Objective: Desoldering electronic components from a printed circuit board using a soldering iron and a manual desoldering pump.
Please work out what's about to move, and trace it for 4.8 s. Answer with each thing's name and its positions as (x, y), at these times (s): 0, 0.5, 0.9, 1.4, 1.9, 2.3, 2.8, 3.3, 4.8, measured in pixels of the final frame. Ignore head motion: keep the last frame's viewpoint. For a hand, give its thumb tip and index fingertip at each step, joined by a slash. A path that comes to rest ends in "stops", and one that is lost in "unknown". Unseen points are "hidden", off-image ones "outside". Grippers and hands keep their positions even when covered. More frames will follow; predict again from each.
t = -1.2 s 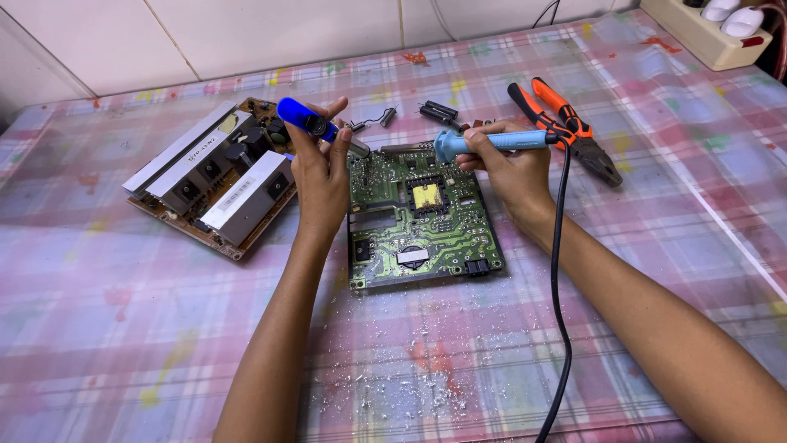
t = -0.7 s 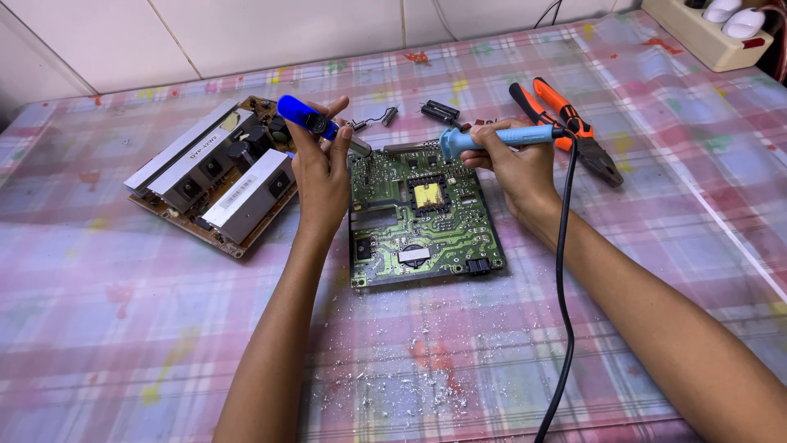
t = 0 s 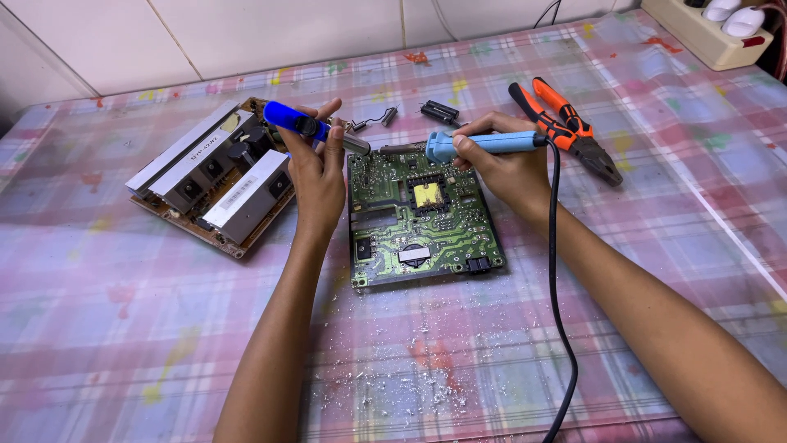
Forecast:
light blue soldering iron: (472, 145) (480, 142) (486, 136) (559, 75) (580, 63) (587, 58) (601, 54) (598, 57) (582, 69)
blue and silver desoldering pump: (320, 130) (330, 127) (308, 123) (375, 150) (336, 187) (337, 207) (440, 249) (399, 232) (301, 227)
green circuit board: (421, 215) (421, 215) (421, 215) (421, 215) (421, 215) (424, 212) (416, 202) (403, 197) (420, 198)
left hand: (333, 126)/(316, 116) (346, 124)/(329, 114) (323, 116)/(305, 105) (387, 174)/(389, 150) (364, 199)/(342, 183) (392, 207)/(366, 186) (487, 265)/(470, 232) (435, 243)/(430, 211) (345, 255)/(330, 202)
right hand: (453, 137)/(453, 133) (461, 135)/(460, 132) (468, 127)/(468, 124) (545, 63)/(560, 56) (568, 49)/(582, 41) (573, 42)/(589, 35) (589, 37)/(601, 33) (584, 43)/(593, 43) (568, 53)/(575, 55)

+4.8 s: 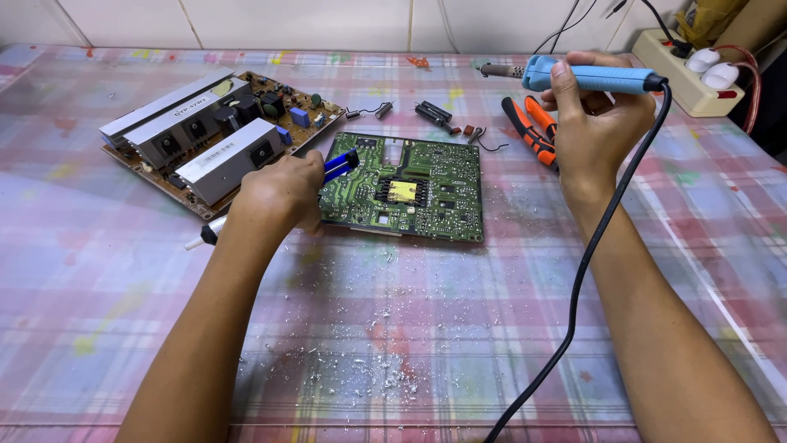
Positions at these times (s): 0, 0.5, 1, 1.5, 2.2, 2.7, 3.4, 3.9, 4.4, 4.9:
light blue soldering iron: (571, 76) (566, 79) (568, 80) (574, 77) (587, 73) (566, 80) (251, 101) (128, 116) (144, 113) (132, 115)
blue and silver desoldering pump: (277, 199) (272, 199) (317, 194) (344, 172) (336, 156) (339, 154) (0, 63) outside outside outside
green circuit board: (401, 186) (402, 185) (401, 187) (410, 174) (411, 155) (405, 168) (337, 170) stops
left hand: (318, 235)/(311, 180) (317, 228)/(306, 178) (362, 250)/(355, 176) (370, 202)/(378, 165) (374, 173)/(370, 138) (371, 167)/(371, 135) (49, 68)/outside outside outside outside
right hand: (559, 58)/(566, 61) (556, 62)/(563, 66) (556, 63)/(562, 67) (568, 61)/(575, 62) (581, 55)/(587, 58) (557, 61)/(564, 64) (235, 104)/(241, 81) (114, 132)/(115, 149) (112, 131)/(121, 143) (131, 122)/(125, 133)

